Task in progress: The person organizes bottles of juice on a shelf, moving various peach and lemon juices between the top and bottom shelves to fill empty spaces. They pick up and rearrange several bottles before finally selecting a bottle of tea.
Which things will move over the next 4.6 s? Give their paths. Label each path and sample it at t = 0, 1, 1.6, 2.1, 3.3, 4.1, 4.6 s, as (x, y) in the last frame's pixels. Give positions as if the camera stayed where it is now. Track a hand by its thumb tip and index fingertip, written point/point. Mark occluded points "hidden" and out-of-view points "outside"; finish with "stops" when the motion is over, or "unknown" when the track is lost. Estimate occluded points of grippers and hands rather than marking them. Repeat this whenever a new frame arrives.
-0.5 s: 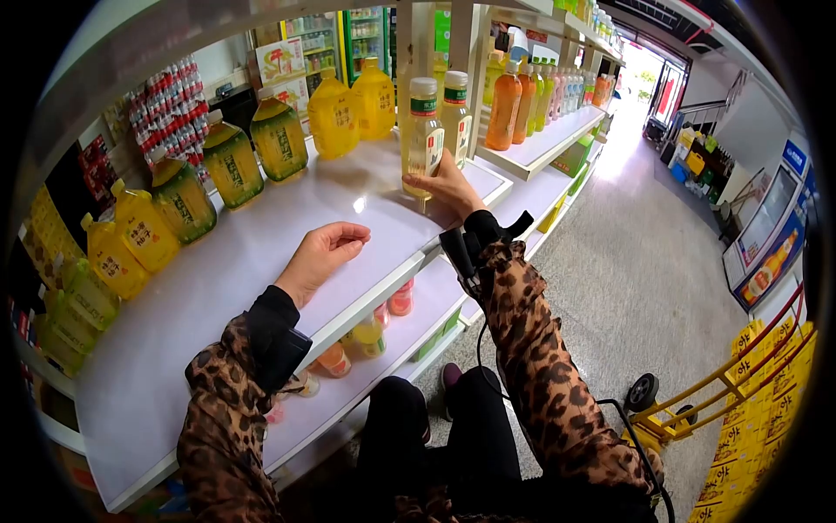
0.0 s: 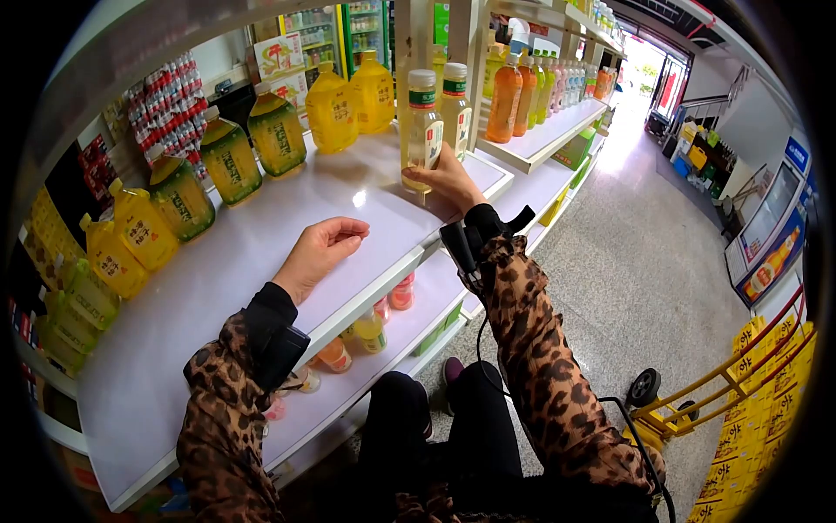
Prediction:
pink peach juice bottle: (401, 293) (401, 293) (401, 293) (401, 293) (401, 293) (416, 291) (423, 290)
right hand: (409, 168)/(422, 143) (408, 168)/(421, 143) (408, 167)/(420, 144) (409, 167)/(420, 144) (442, 172)/(449, 155) (396, 293)/(416, 263) (414, 301)/(425, 288)

